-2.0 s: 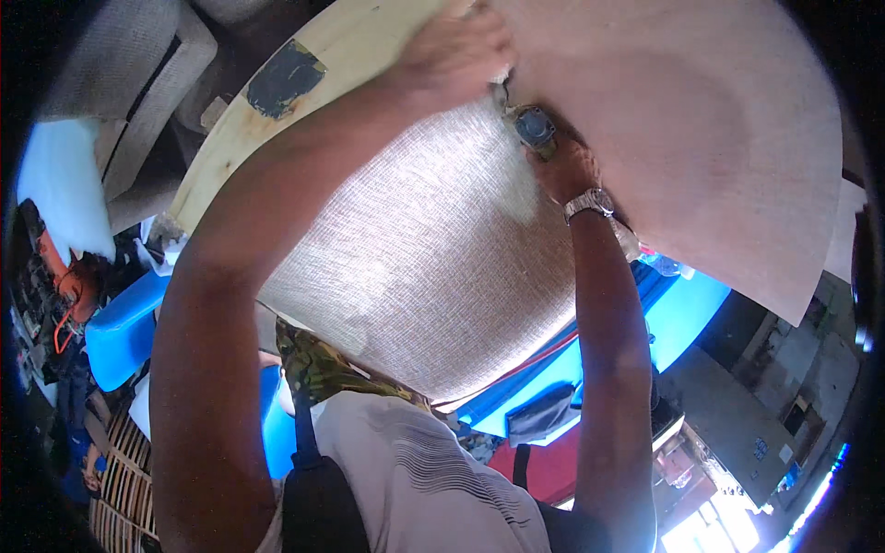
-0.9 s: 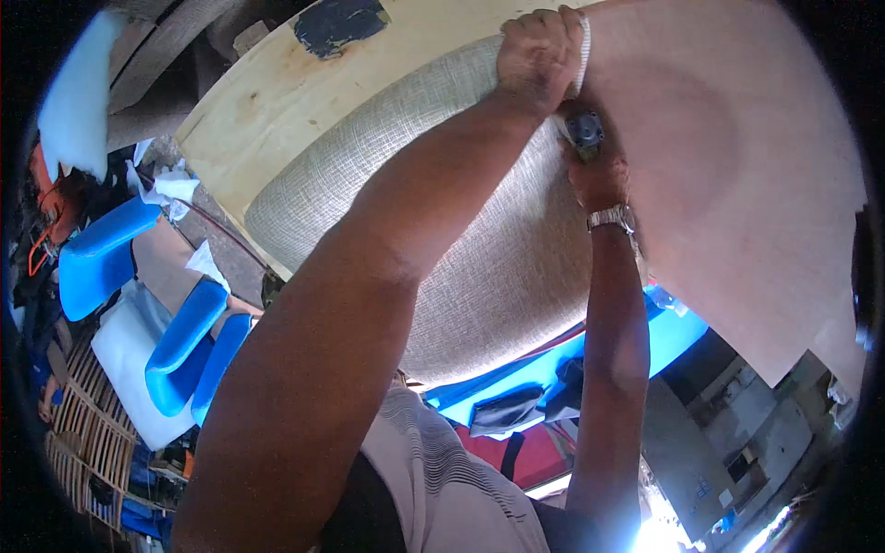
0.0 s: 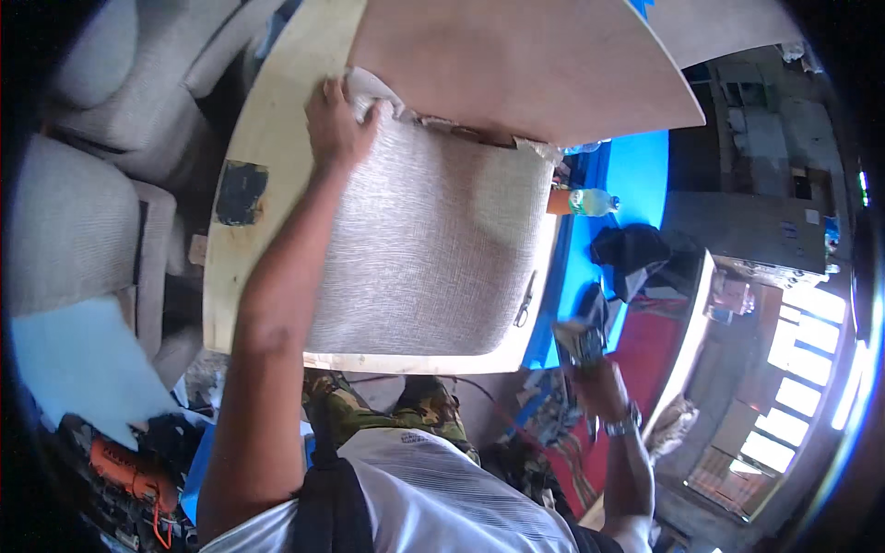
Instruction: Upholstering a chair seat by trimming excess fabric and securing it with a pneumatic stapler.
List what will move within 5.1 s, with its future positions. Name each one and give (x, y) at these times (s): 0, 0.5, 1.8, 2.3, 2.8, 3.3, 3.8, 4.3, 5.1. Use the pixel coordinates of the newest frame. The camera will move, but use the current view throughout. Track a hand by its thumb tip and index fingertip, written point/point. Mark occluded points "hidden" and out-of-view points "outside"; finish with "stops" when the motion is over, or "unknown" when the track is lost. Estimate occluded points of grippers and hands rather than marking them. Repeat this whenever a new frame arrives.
green pneumatic stapler: (582, 347) (614, 270) (558, 428) (503, 434) (541, 339) (552, 379) (500, 387) (504, 345) hidden
chair with beige upholstered seat and plywood back: (449, 163) (449, 163) (449, 163) (449, 163) (462, 169) (452, 199) (487, 220) (452, 196) (423, 188)
left hand: (380, 104)/(343, 78) (630, 504)/(616, 495) outside (391, 454)/(358, 432) (353, 267)/(319, 261) (386, 361)/(355, 363) (434, 375)/(441, 340) (415, 255)/(413, 220) (358, 304)/(345, 264)
right hand: (567, 368)/(572, 351) (613, 304)/(622, 290) (550, 473)/(566, 453) (498, 447)/(496, 450) (545, 348)/(537, 348) (561, 392)/(549, 388) (488, 406)/(507, 388) (488, 361)/(508, 345) (345, 163)/(332, 146)

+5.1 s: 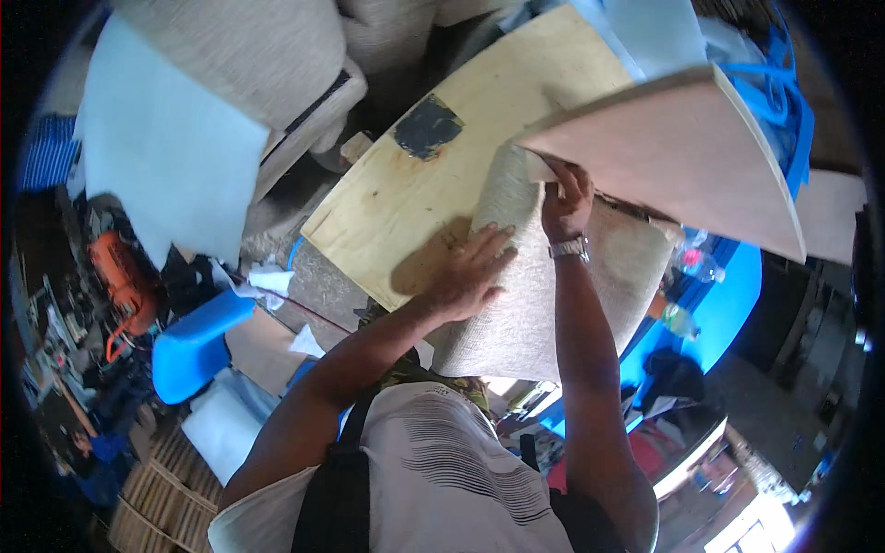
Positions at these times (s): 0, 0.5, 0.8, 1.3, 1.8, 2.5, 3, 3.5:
left hand: (499, 290)/(513, 255) (357, 399)/(354, 395) (357, 397)/(357, 383) (345, 400)/(336, 391) (342, 392)/(335, 382) (345, 382)/(340, 374) (452, 301)/(460, 269) (509, 196)/(480, 154)
right hand: (551, 184)/(551, 165) (544, 168)/(543, 148) (525, 160)/(536, 144) (533, 160)/(530, 143) (543, 167)/(542, 147) (535, 160)/(528, 143) (479, 218)/(477, 195) (490, 341)/(506, 311)

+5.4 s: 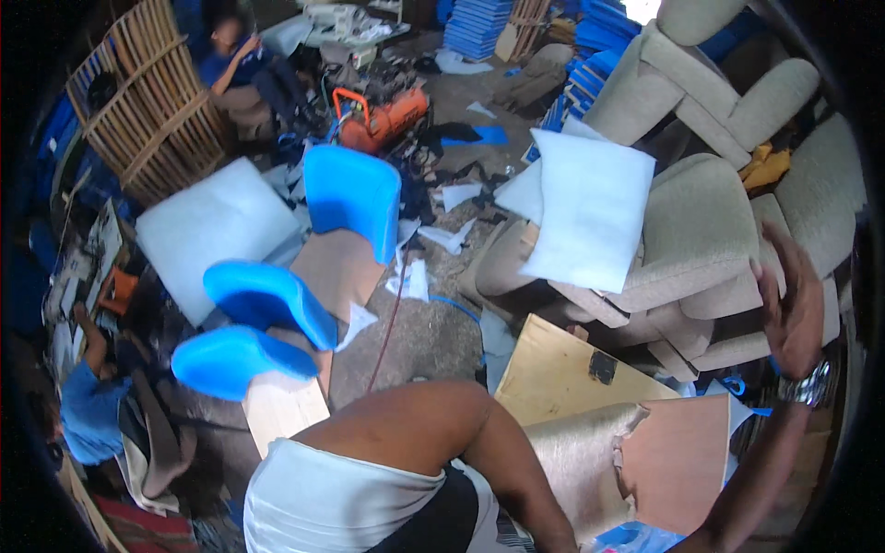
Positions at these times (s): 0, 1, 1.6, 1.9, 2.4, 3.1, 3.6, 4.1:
left hand: outside (265, 343)/(272, 341) (532, 504)/(544, 489) (592, 451)/(609, 422) (604, 438)/(618, 411) (603, 436)/(616, 414) (603, 437)/(610, 420) (603, 428)/(612, 406)
right hand: (764, 266)/(770, 230) (552, 520)/(550, 511) (535, 519)/(543, 511) (525, 488)/(539, 486) (591, 445)/(598, 445) (596, 446)/(603, 441) (593, 445)/(602, 440) (597, 436)/(602, 432)

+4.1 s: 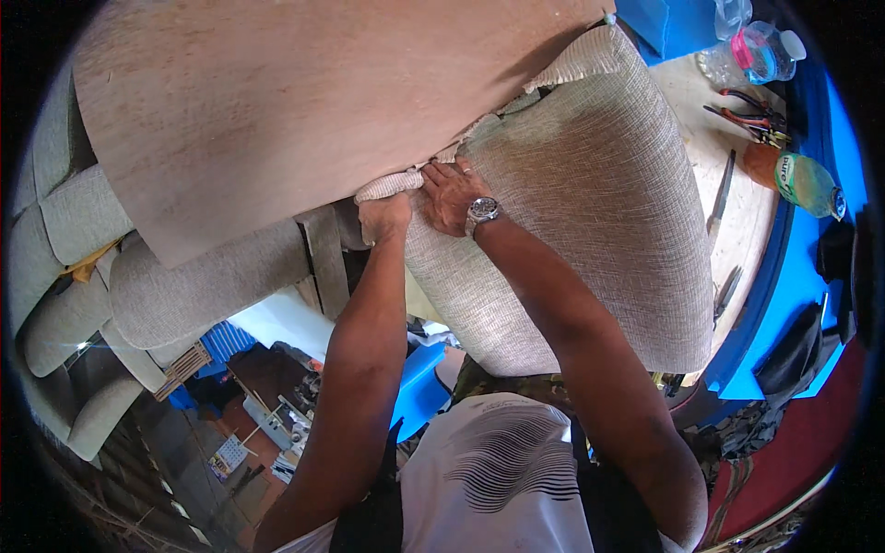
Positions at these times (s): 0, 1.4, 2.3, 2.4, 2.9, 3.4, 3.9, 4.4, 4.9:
green pneumatic stapler: (669, 382) (653, 409) (396, 176) (396, 176) (395, 172) (385, 166) (387, 176) (381, 172) (461, 273)
left hand: (413, 188)/(372, 187) (379, 181)/(340, 184) (350, 162)/(331, 181) (351, 164)/(330, 182) (352, 165)/(331, 182) (352, 173)/(331, 180) (338, 169)/(334, 173) (334, 173)/(335, 168) (342, 193)/(329, 196)
right hand: (428, 208)/(426, 174) (637, 424)/(646, 427) (381, 164)/(390, 202) (382, 163)/(391, 200) (384, 155)/(388, 192) (378, 147)/(369, 183) (381, 155)/(375, 186) (379, 150)/(370, 182) (453, 264)/(451, 275)

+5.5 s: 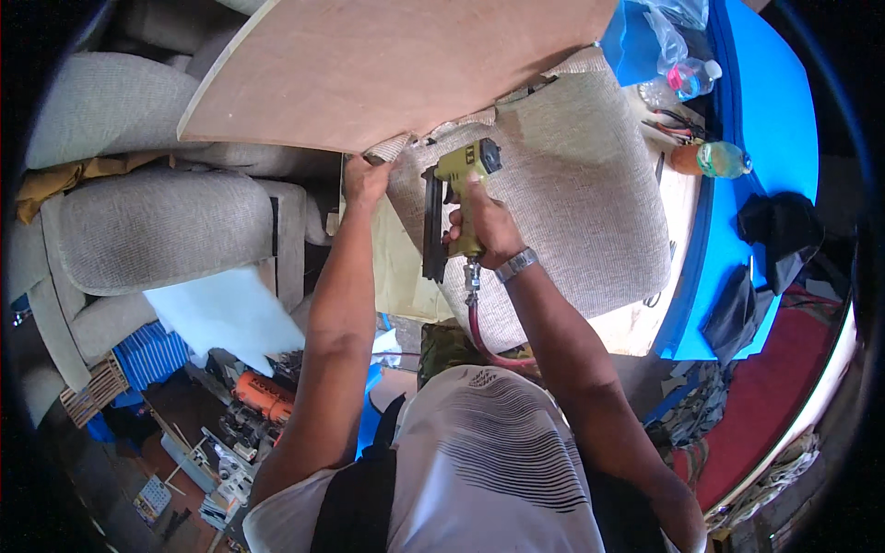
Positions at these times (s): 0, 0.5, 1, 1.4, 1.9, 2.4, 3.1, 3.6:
green pneumatic stapler: (458, 194) (428, 158) (424, 151) (429, 170) (413, 160) (502, 233) (396, 163) (568, 340)
left hand: (399, 160)/(379, 152) (384, 149)/(369, 152) (375, 153)/(365, 149) (368, 143)/(347, 137) (352, 137)/(350, 135) (364, 152)/(335, 146) (356, 149)/(352, 139) (363, 191)/(339, 170)
right hand: (475, 175)/(453, 204) (432, 141)/(423, 170) (434, 130)/(421, 158) (446, 145)/(424, 175) (423, 138)/(410, 169) (523, 216)/(497, 230) (406, 135)/(395, 169) (573, 355)/(569, 350)

